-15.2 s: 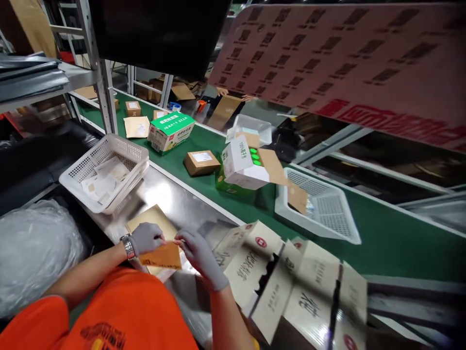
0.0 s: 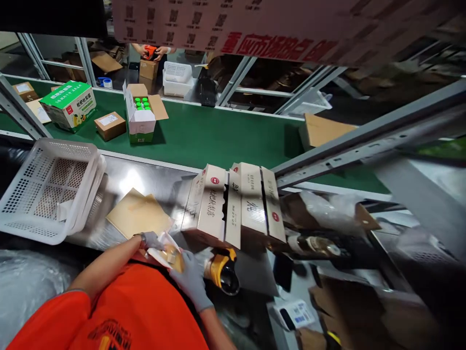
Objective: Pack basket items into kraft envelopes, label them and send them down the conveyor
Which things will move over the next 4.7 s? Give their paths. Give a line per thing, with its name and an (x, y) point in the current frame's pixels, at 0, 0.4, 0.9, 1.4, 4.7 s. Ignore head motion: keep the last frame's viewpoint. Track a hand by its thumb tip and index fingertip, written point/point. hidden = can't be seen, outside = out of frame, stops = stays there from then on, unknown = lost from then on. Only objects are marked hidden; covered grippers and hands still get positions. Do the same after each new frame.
white flat packet with round brown disc: (157, 253) (150, 247) (148, 248) (149, 246) hidden
small clear packet with tan item: (172, 253) (176, 249) (170, 240) (168, 236) (160, 231)
left hand: (165, 241)/(159, 243) (158, 236)/(157, 235) (158, 230)/(155, 230) (153, 227)/(155, 230) (151, 229)/(154, 229)
right hand: (171, 268)/(174, 249) (175, 258)/(180, 247) (171, 250)/(172, 239) (169, 245)/(169, 240) (166, 227)/(165, 232)

